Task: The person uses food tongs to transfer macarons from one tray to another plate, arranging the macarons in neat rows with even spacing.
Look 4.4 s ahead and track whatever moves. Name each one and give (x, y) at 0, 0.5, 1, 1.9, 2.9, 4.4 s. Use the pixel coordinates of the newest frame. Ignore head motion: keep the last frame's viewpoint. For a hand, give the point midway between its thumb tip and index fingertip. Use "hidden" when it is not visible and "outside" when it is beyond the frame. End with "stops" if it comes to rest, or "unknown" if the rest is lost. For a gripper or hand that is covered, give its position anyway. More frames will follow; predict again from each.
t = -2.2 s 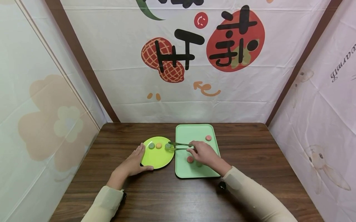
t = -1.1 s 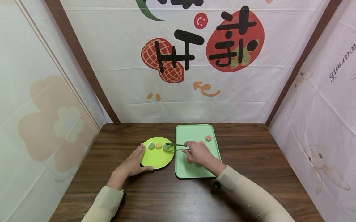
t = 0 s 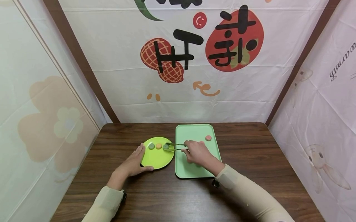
metal food tongs: (177, 147) (177, 147) (180, 145) (194, 143) (208, 144) (214, 148)
right hand: (176, 149) (176, 149) (179, 148) (193, 147) (208, 148) (213, 151)

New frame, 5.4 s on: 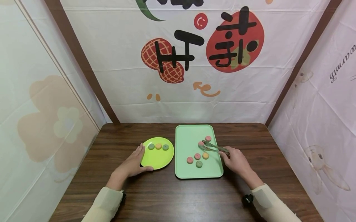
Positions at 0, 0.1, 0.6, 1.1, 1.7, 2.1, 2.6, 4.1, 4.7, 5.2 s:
metal food tongs: (214, 148) (214, 148) (214, 148) (214, 148) (210, 148) (205, 147) (201, 147) (183, 151) (176, 151) (171, 152)
pink macaron: (201, 144) (201, 144) (200, 144) (200, 144) (196, 144) (192, 143) (187, 143) (168, 148) (161, 149) (157, 150)
right hand: (213, 151) (212, 151) (212, 152) (212, 152) (209, 151) (204, 151) (200, 151) (183, 155) (175, 155) (170, 155)

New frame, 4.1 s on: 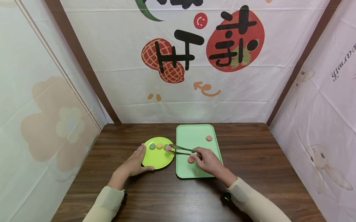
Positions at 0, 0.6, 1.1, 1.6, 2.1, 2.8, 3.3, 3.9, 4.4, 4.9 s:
metal food tongs: (184, 151) (176, 151) (171, 151) (168, 152) (166, 152) (165, 153) (164, 152) (164, 152) (167, 148) (176, 146)
pink macaron: (169, 148) (161, 149) (157, 150) (154, 151) (152, 152) stops
right hand: (183, 155) (176, 155) (171, 154) (167, 155) (165, 154) (163, 154) (162, 154) (162, 153) (167, 151) (174, 149)

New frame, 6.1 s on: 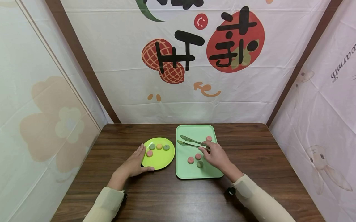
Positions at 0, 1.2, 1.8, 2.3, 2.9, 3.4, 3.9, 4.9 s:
metal food tongs: (192, 143) (209, 142) (216, 141) stops
right hand: (192, 147) (207, 145) (214, 146) (217, 145) stops

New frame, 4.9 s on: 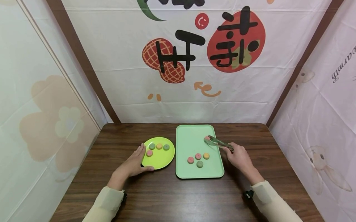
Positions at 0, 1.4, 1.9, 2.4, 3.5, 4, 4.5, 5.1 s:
metal food tongs: (219, 143) (210, 144) (206, 145) (203, 146) (195, 146) (191, 148) (187, 150) (181, 152)
pink macaron: (207, 138) (197, 140) (192, 140) (189, 141) (181, 143) (177, 144) (172, 147) (167, 149)
right hand: (217, 147) (208, 149) (204, 150) (201, 150) (193, 151) (190, 152) (185, 154) (180, 157)

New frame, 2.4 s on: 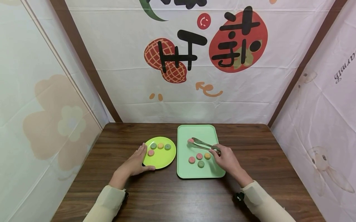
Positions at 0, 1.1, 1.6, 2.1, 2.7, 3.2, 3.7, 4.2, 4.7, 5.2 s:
metal food tongs: (205, 146) (196, 146) (192, 148) (188, 150) (183, 152) (179, 153) (176, 153) stops
pink macaron: (191, 141) (182, 143) (178, 144) (173, 147) (168, 149) (164, 150) (162, 151) stops
right hand: (203, 149) (195, 151) (191, 152) (186, 153) (181, 156) (177, 156) (174, 156) (173, 155) stops

